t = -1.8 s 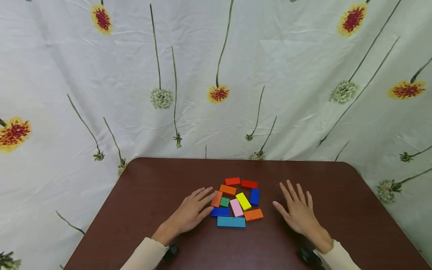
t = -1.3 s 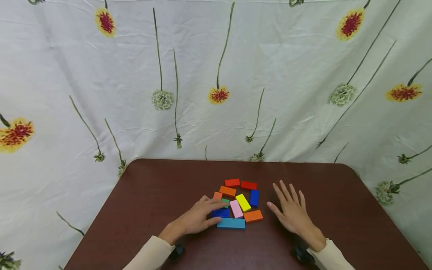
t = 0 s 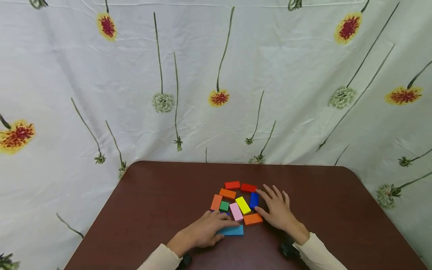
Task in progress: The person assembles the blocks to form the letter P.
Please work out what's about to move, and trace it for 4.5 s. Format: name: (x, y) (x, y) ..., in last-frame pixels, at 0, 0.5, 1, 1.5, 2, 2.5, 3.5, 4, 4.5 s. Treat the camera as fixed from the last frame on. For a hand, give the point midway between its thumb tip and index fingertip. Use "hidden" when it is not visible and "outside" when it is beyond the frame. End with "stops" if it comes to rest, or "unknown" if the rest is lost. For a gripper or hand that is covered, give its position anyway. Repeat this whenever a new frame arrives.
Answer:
long light blue block: (230, 230) (230, 241) (229, 248) (223, 249) (201, 248) (189, 255) stops
dark blue block: (254, 200) (254, 200) (255, 200) (257, 200) (257, 200) (254, 200) (248, 198) (232, 198) (213, 207)
left hand: (225, 230) (228, 242) (221, 253) (215, 253) (193, 254) (183, 261) (179, 258) stops

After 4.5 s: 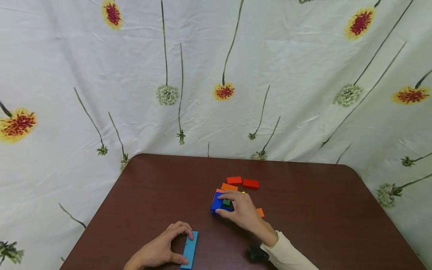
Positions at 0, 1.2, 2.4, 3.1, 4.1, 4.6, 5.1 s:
dark blue block: (217, 202) (200, 217) (197, 220) stops
right hand: (208, 204) (190, 220) (188, 223) (187, 223) (187, 223) (187, 222) (195, 217)

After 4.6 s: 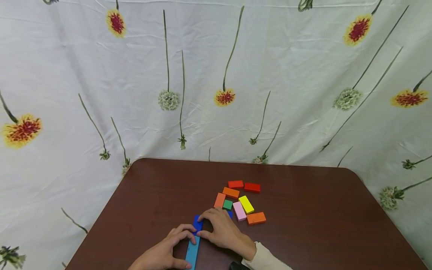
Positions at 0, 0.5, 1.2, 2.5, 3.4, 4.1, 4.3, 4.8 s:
dark blue block: (230, 214) (230, 214) (230, 214) (220, 214) (208, 204) (203, 203) (201, 205) (201, 206)
right hand: (189, 226) (196, 220) (218, 215) (212, 221) (198, 208) (191, 206) stops

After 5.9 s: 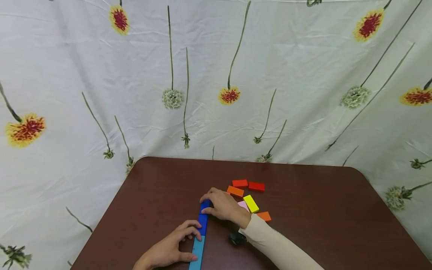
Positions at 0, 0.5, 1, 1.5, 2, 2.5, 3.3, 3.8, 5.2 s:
light orange block: (224, 199) (224, 199) (224, 199) (224, 199) (223, 199) (220, 198) (212, 189) stops
right hand: (192, 207) (198, 200) (213, 201) (215, 201) (215, 201) (212, 199) (204, 190) stops

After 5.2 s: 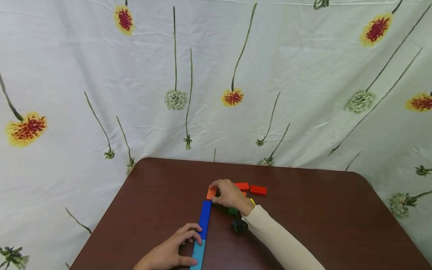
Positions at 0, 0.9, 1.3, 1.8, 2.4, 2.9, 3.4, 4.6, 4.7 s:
right hand: (202, 193) (201, 193) (201, 193) (200, 192) (200, 192) (199, 193) (201, 192) (233, 194) (236, 195)

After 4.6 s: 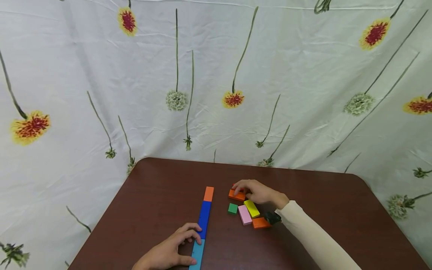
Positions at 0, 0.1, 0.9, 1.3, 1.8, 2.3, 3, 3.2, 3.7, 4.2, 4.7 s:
orange block: (237, 195) (237, 195) (234, 195) (231, 195) (228, 195) (220, 185) (215, 175) (213, 178) (214, 182) stops
right hand: (233, 194) (235, 195) (231, 196) (224, 197) (218, 196) (211, 186) (206, 178) (204, 180) stops

